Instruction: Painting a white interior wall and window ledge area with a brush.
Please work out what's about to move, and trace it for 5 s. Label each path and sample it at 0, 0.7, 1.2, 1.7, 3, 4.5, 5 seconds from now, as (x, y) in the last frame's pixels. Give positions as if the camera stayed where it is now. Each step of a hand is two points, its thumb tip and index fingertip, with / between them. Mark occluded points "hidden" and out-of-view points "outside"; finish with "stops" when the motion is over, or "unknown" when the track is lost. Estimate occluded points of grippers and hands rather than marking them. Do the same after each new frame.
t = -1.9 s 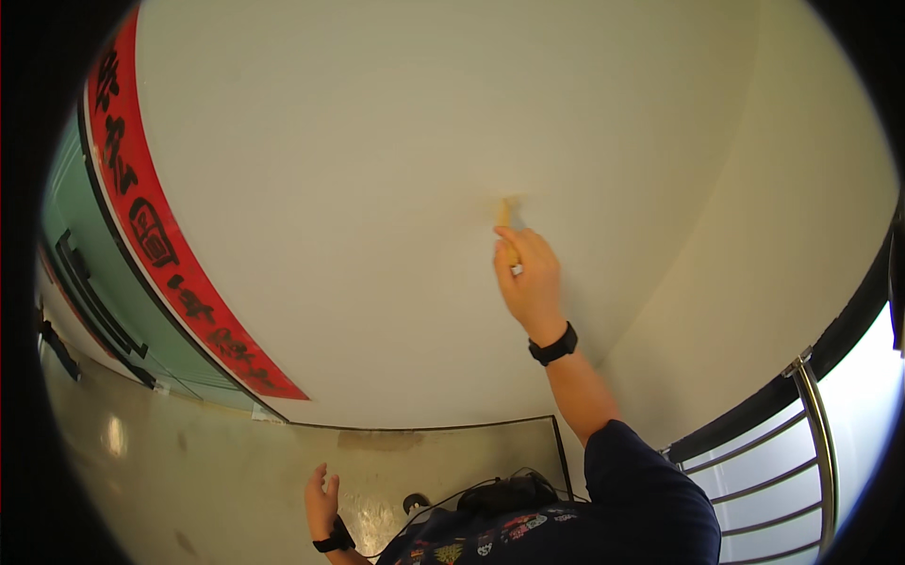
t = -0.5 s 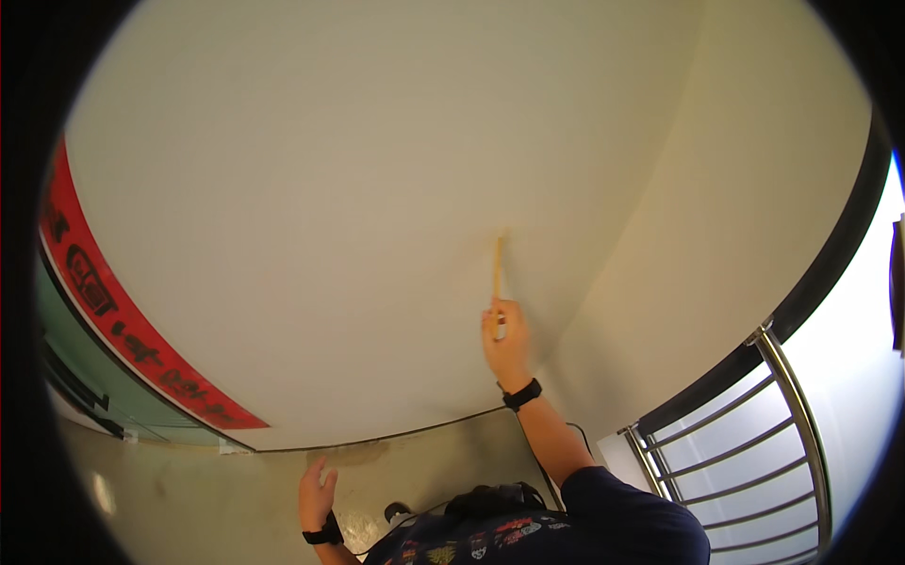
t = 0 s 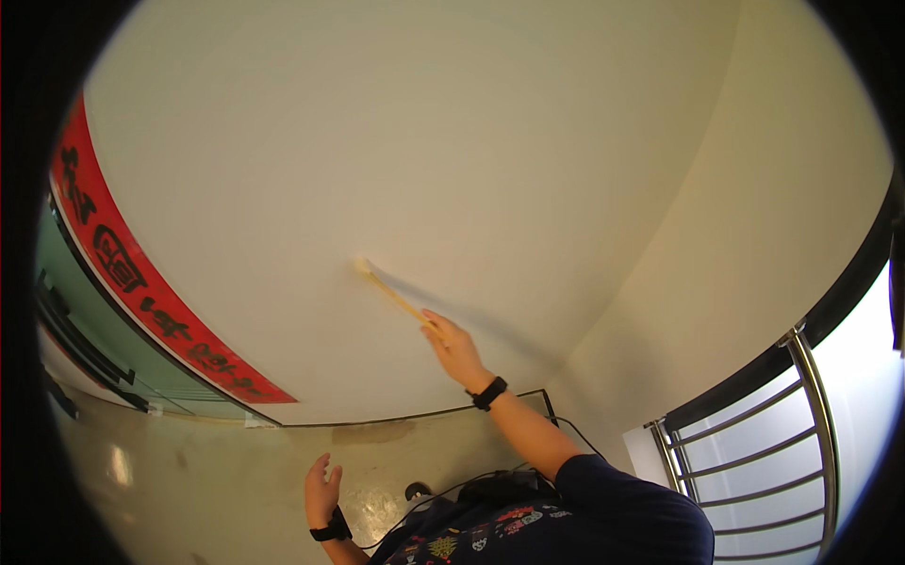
wooden-handled paint brush: (392, 294) (601, 297) (430, 335) (519, 314) (568, 295) (567, 266) (545, 312)
left hand: (338, 466)/(326, 453) (367, 444)/(359, 429) (343, 446)/(335, 431) (354, 445)/(346, 430) (372, 434)/(363, 418) (381, 435)/(371, 420) (380, 439)/(370, 424)
right hand: (423, 328)/(423, 311) (600, 322)/(595, 321) (440, 369)/(449, 364) (540, 342)/(539, 338) (575, 339)/(575, 320) (570, 312)/(574, 295) (578, 329)/(574, 323)

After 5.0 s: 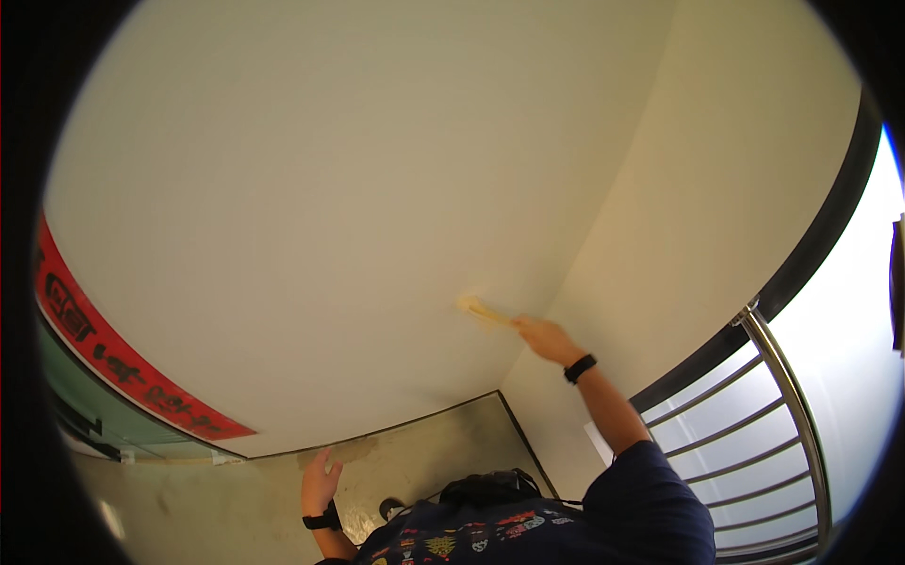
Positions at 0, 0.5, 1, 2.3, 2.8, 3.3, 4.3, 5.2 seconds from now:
wooden-handled paint brush: (488, 314) (573, 135) (627, 85) (469, 320) (478, 305) (363, 327) (400, 339) (430, 329)
left hand: (339, 459)/(327, 445) (337, 456)/(327, 445) (336, 461)/(325, 448) (339, 472)/(325, 459) (348, 462)/(336, 449) (331, 479)/(317, 467) (411, 360)/(413, 349) (425, 354)/(417, 346)
right hand: (524, 327)/(519, 321) (630, 131)/(612, 127) (637, 132)/(642, 118) (497, 333)/(494, 327) (472, 329)/(479, 325) (398, 358)/(396, 346) (426, 385)/(425, 366) (565, 307)/(555, 301)

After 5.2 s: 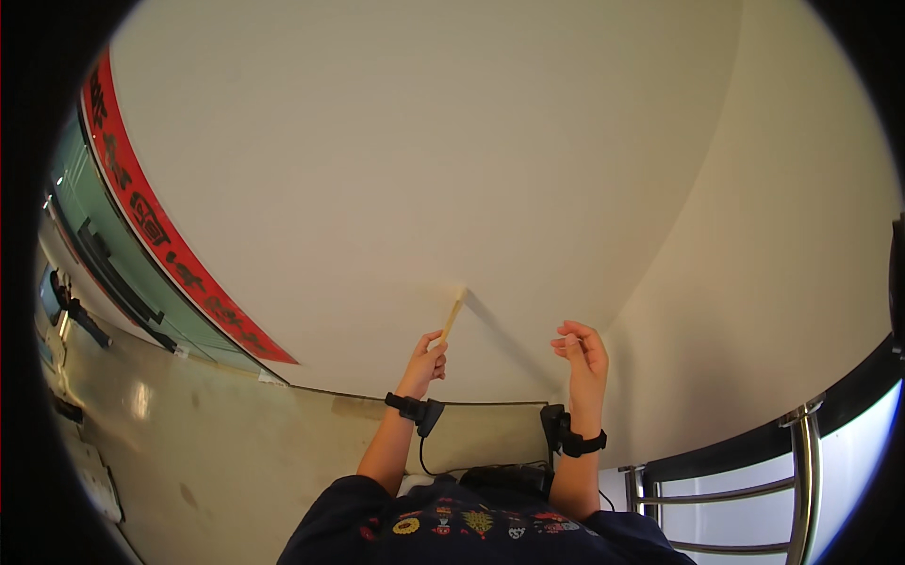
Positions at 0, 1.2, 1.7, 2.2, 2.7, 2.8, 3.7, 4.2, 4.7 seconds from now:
wooden-handled paint brush: (452, 316) (378, 312) (343, 307) (325, 316) (309, 299) (320, 318) (255, 276) (306, 357) (219, 286)
left hand: (438, 339)/(437, 330) (373, 336)/(366, 321) (345, 337)/(339, 322) (322, 337)/(318, 321) (313, 328)/(305, 313) (323, 345)/(316, 331) (259, 308)/(249, 291) (301, 370)/(300, 357) (228, 313)/(218, 299)
right hand: (572, 332)/(565, 322) (550, 335)/(546, 328) (525, 337)/(525, 329) unknown

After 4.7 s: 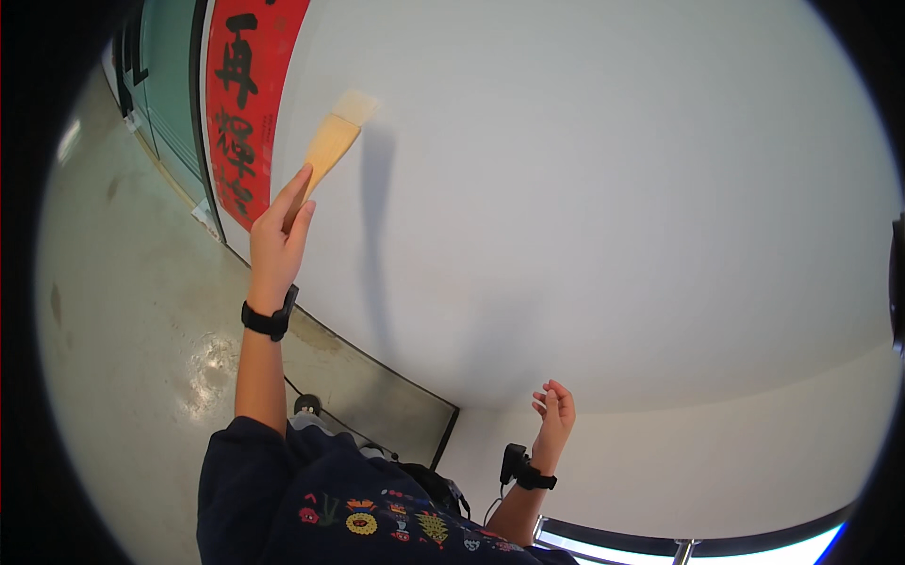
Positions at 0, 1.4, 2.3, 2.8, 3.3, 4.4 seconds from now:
wooden-handled paint brush: (327, 150) (388, 279) (434, 288) (337, 226) (452, 308) (448, 320)
left hand: (313, 201)/(309, 167) (369, 305)/(375, 289) (412, 308)/(415, 295) (332, 248)/(331, 236) (428, 322)/(431, 310) (432, 337)/(433, 323)

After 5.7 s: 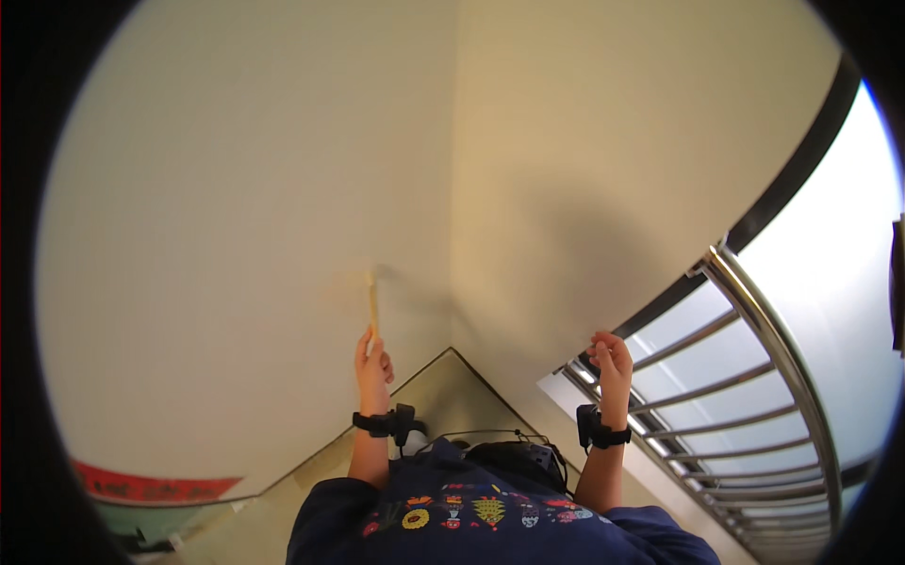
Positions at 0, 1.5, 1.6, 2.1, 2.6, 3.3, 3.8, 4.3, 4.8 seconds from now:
wooden-handled paint brush: (373, 305) (500, 273) (466, 256) (567, 338) (475, 260) (560, 333) (471, 247) (601, 320) (624, 326)
left hand: (374, 337)/(370, 324) (482, 292)/(488, 279) (459, 272)/(463, 262) (540, 349)/(551, 337) (467, 276)/(472, 267) (535, 346)/(544, 336) (463, 265)/(466, 256) (566, 346)/(578, 328) (576, 350)/(594, 348)
right hand: (601, 340)/(596, 331) (608, 500)/(612, 493) (609, 492)/(614, 485) (634, 483)/(638, 474) (632, 487)/(636, 478) (636, 472)/(640, 464) (630, 476)/(634, 466) (602, 417)/(604, 404) (593, 363)/(615, 343)

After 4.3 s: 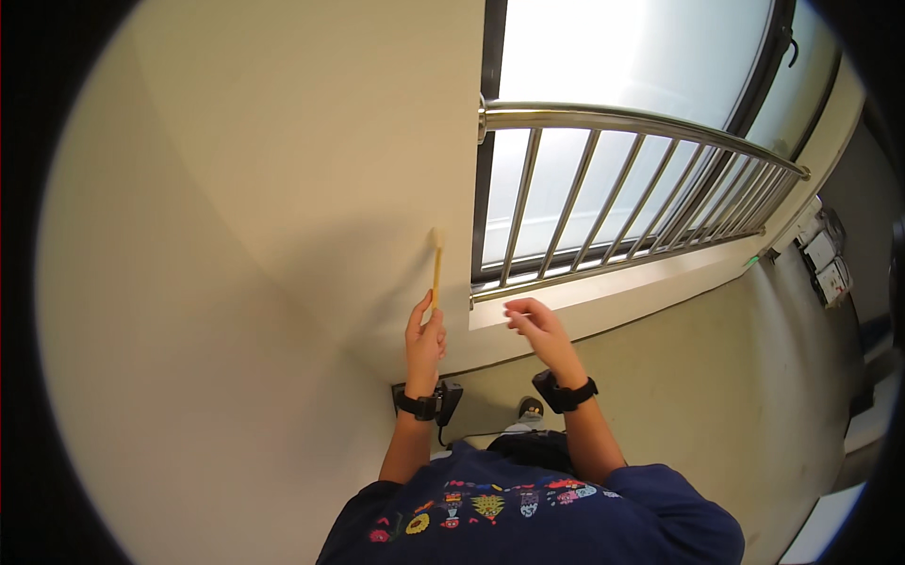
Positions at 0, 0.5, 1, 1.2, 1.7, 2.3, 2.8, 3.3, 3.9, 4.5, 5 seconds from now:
wooden-handled paint brush: (437, 270) (447, 255) (445, 246) (355, 281) (464, 256) (435, 282) (525, 290) (580, 319) (555, 313) (614, 295) (550, 320)
left hand: (438, 309)/(433, 291) (440, 303)/(451, 288) (361, 363)/(368, 355) (344, 379)/(351, 371) (345, 370)/(352, 363) (355, 366)/(361, 360) (372, 350)/(377, 345) (404, 333)/(405, 330) (445, 271)/(395, 261) (436, 275)/(389, 268) (438, 272)/(391, 267)
right hand: (513, 312)/(506, 304) (458, 296)/(458, 270) (419, 278)/(441, 251) (360, 312)/(369, 276) (470, 290)/(472, 268) (437, 317)/(443, 298) (525, 318)/(528, 303) (592, 325)/(587, 326) (564, 312)/(563, 316) (618, 293)/(621, 295) (560, 311)/(562, 313)

